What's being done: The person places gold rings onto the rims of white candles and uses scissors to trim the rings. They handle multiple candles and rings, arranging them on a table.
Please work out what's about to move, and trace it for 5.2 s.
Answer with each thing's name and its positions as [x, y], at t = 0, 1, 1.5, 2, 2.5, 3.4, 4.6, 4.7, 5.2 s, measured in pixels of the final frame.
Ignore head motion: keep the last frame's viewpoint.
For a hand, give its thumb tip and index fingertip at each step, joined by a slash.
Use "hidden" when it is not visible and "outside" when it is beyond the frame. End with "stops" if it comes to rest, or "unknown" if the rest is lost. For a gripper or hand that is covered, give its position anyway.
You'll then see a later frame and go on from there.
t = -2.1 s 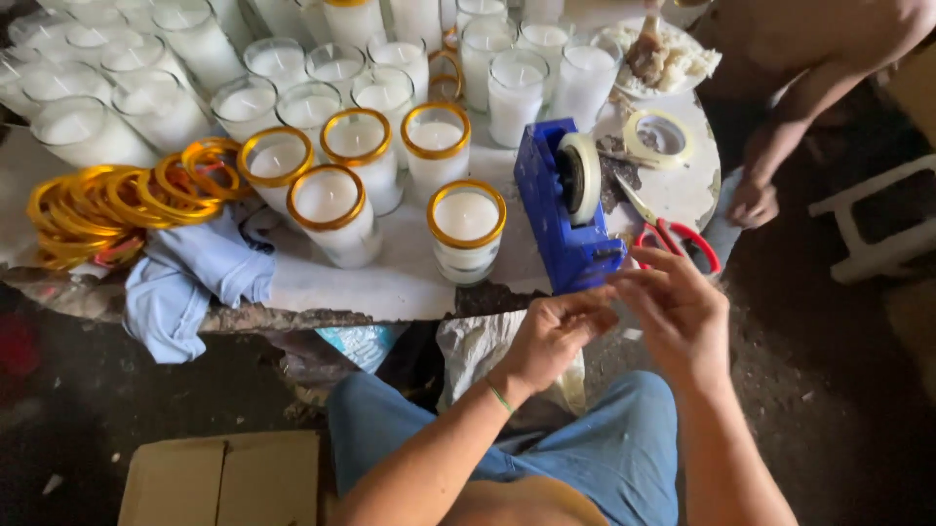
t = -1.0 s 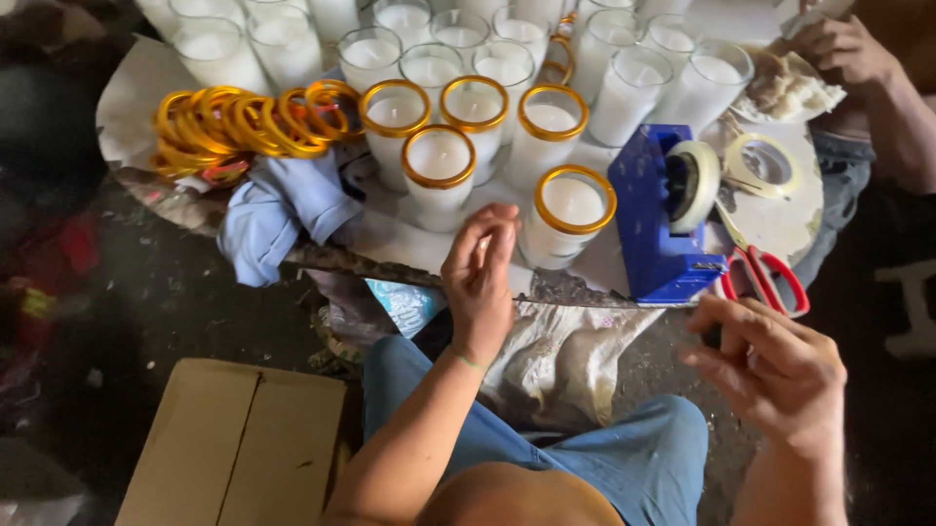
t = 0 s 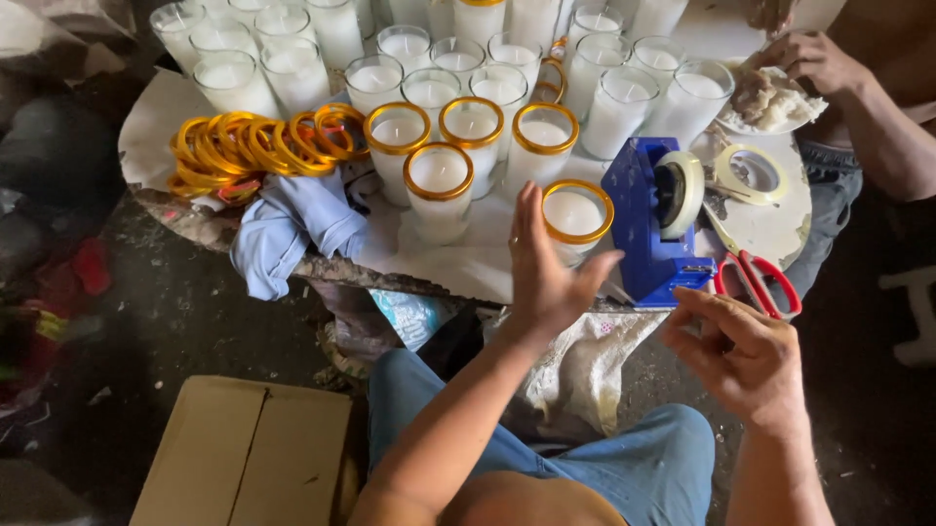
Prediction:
white glass candle with gold rim: [573, 226] [545, 239] [549, 239] [547, 240] [539, 248] [528, 236] [552, 239] [551, 241] [569, 244]
left hand: [608, 251]/[535, 188] [575, 275]/[539, 183] [555, 283]/[573, 175] [555, 276]/[573, 181] [552, 276]/[576, 217] [558, 275]/[516, 188] [546, 261]/[513, 181] [546, 262]/[530, 176] [559, 270]/[595, 185]
right hand: [666, 332]/[680, 291] [592, 290]/[587, 246] [587, 244]/[578, 231] [594, 279]/[593, 277] [568, 272]/[571, 263] [578, 221]/[568, 203] [758, 295]/[766, 271] [746, 307]/[758, 273] [744, 307]/[765, 263]

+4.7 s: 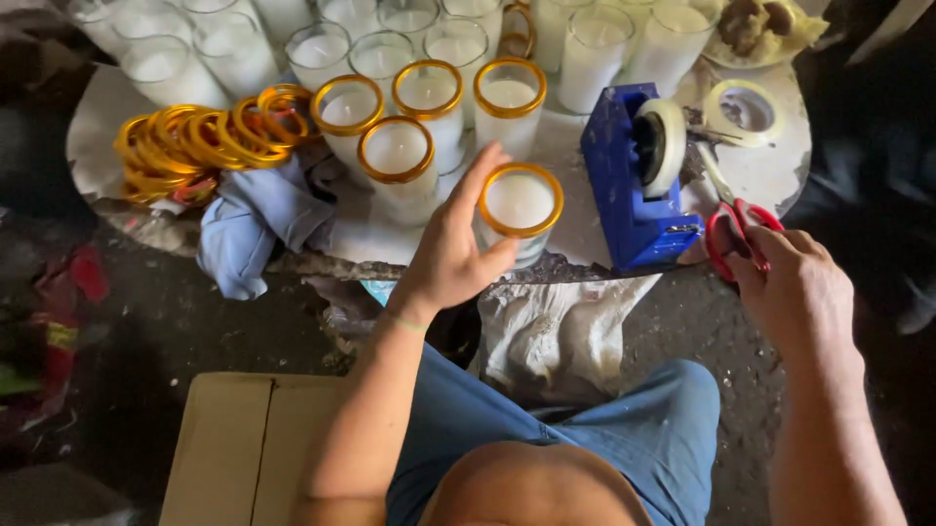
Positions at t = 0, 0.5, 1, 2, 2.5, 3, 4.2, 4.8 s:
white glass candle with gold rim: [518, 216] [538, 217] [473, 248] [458, 246] [460, 273] [455, 250] [463, 246] [471, 252]
red-handled scissors: [733, 213] [743, 216] [584, 327] [560, 298] [549, 320] [500, 335] [505, 333] [523, 338]
left hand: [517, 238]/[487, 147] [531, 246]/[560, 150] [472, 290]/[427, 218] [463, 301]/[413, 253] [469, 310]/[412, 257] [456, 299]/[396, 253] [473, 300]/[414, 249] [475, 304]/[422, 248]
right hand: [739, 261]/[751, 223] [737, 260]/[759, 211] [584, 352]/[588, 292] [555, 303]/[543, 285] [538, 307]/[533, 292] [510, 340]/[504, 301] [521, 331]/[511, 285] [535, 328]/[521, 298]

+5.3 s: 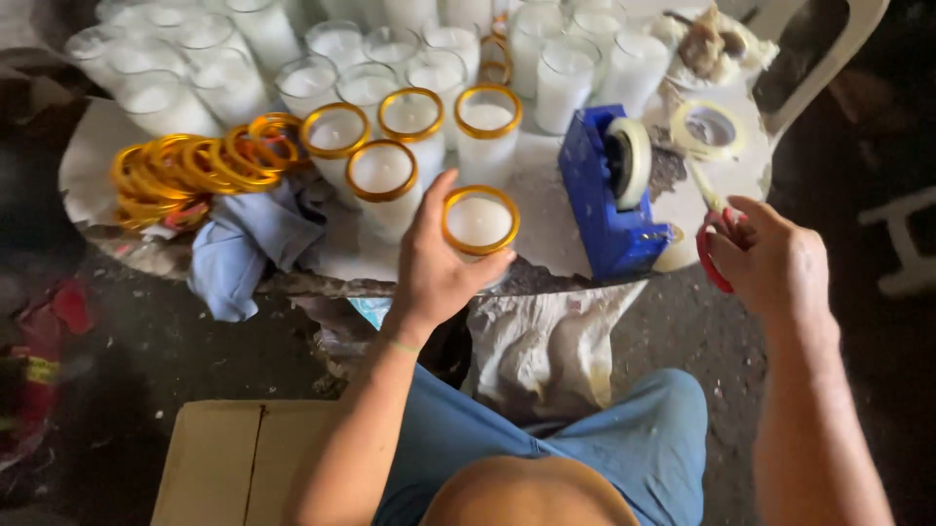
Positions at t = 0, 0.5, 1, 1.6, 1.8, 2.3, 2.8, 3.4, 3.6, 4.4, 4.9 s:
white glass candle with gold rim: [480, 234] [496, 222] [499, 214] [499, 214] [499, 214] [499, 214] [499, 214] [499, 214] [499, 214] [500, 238] [501, 248]
red-handled scissors: [720, 224] [682, 202] [687, 201] stops
left hand: [507, 256]/[450, 175] [524, 249]/[466, 176] [570, 248]/[484, 184] [675, 281]/[682, 276] [661, 292]/[673, 282] [627, 312]/[609, 273] [469, 249]/[473, 243] [454, 199]/[450, 179] [464, 238]/[443, 172] [509, 291]/[489, 190] [512, 284]/[509, 192]
right hand: [711, 238]/[734, 204] [683, 205]/[696, 180] [645, 201]/[655, 178] [727, 471]/[744, 458] [693, 306]/[701, 294] [663, 262]/[649, 237] [593, 299]/[594, 256] [579, 306]/[581, 270] [582, 311]/[584, 274] [546, 240]/[529, 200] [570, 283]/[570, 287]

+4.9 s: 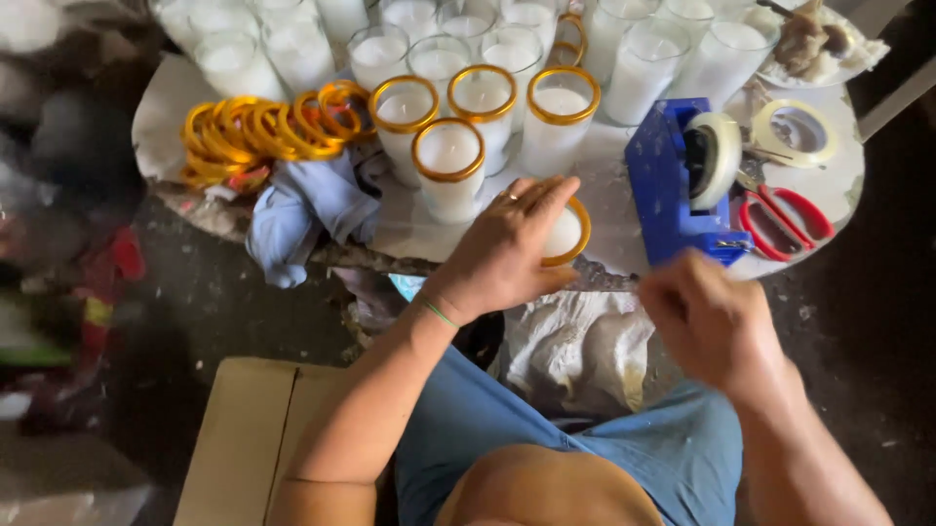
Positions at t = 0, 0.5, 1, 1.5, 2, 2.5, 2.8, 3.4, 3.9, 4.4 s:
white glass candle with gold rim: [560, 237] [550, 224] [546, 229] [546, 219] [549, 190] [536, 160] [535, 139] stops
white glass candle: [643, 73] [643, 73] [643, 73] [643, 73] [643, 73] [643, 73] [643, 73] [640, 73] [672, 86] [542, 217]
left hand: [568, 275]/[580, 179] [564, 268]/[581, 183] [554, 266]/[591, 198] [561, 276]/[516, 180] [548, 237]/[515, 188] [497, 216]/[470, 215] [483, 200]/[466, 212] [479, 202]/[465, 206] [489, 205]/[469, 212] [554, 267]/[518, 178]
right hand: [634, 282]/[634, 286] [560, 260]/[562, 230] [587, 223]/[595, 194] [603, 191]/[595, 166] [577, 213]/[600, 167] [530, 191]/[562, 142] [542, 194]/[573, 147] [645, 80]/[654, 64] [715, 96]/[720, 86] [562, 244]/[555, 220]

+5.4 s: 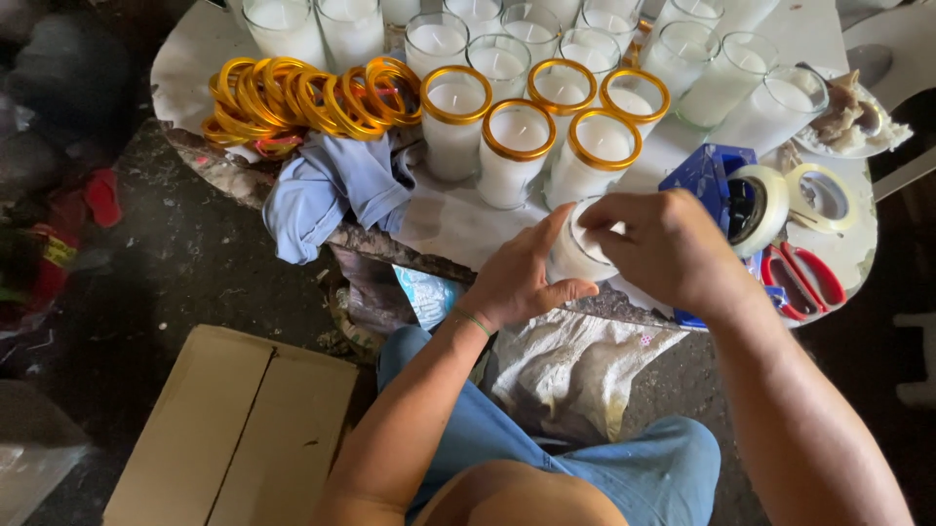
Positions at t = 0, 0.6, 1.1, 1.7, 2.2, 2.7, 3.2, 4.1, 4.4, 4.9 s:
white glass candle: [582, 245] [589, 245] [610, 236] [613, 238] [616, 240] [606, 260] [562, 269] [558, 268] [556, 275] [557, 280]
gold ring: hidden hidden [382, 96] [377, 27] [603, 339] [674, 329] [644, 251] [613, 241] [634, 250] [588, 282]
left hand: [594, 290]/[573, 202] [589, 291]/[562, 199] [381, 124]/[400, 104] [367, 65]/[364, 44] [584, 315]/[571, 272] [593, 300]/[574, 223] [556, 308]/[542, 227] [555, 307]/[518, 238] [550, 316]/[516, 248] [558, 321]/[520, 255]
right hand: [598, 233]/[584, 221] [598, 278]/[658, 212] [622, 263]/[661, 213] [623, 269]/[661, 222] [637, 324]/[628, 298] [674, 349]/[719, 303] [623, 290]/[697, 228] [608, 259]/[662, 212] [618, 267]/[658, 229] [584, 299]/[624, 247]

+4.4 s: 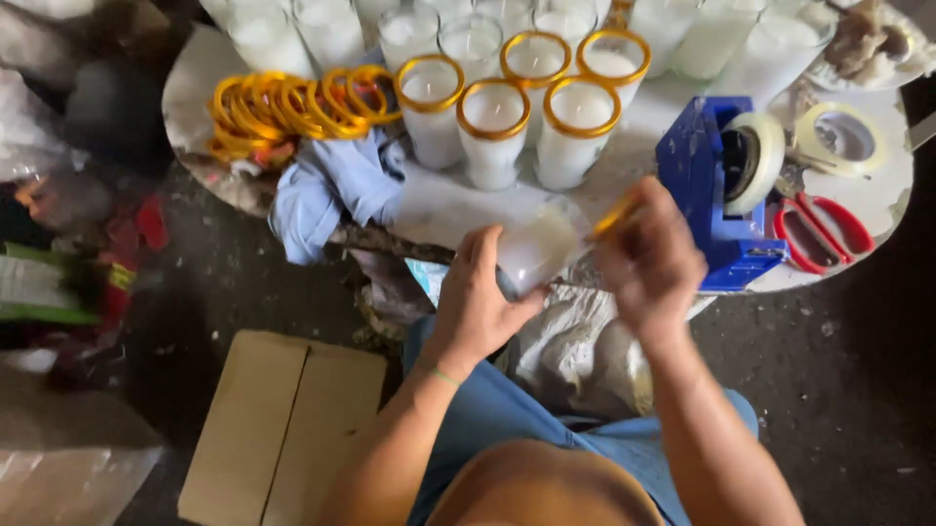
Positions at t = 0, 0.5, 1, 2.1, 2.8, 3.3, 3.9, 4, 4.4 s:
white glass candle: [538, 250] [538, 254] [539, 252] [536, 267] [535, 302] [534, 298] [577, 252] [584, 243] [579, 240]
gold ring: [617, 216] [575, 253] [574, 287] [552, 263] [603, 234] [568, 280] [679, 222] [687, 206] [605, 220]
left hand: [542, 291]/[502, 227] [549, 295]/[504, 233] [541, 295]/[499, 232] [535, 311]/[503, 254] [507, 290]/[512, 288] [494, 289]/[534, 302] [591, 306]/[558, 217] [598, 295]/[565, 201] [606, 282]/[556, 185]
right hand: [605, 236]/[638, 193] [573, 271]/[607, 215] [566, 314]/[594, 237] [561, 297]/[602, 216] [594, 270]/[641, 202] [569, 314]/[611, 229] [729, 197]/[720, 180] [724, 188]/[722, 163] [625, 190]/[616, 173]

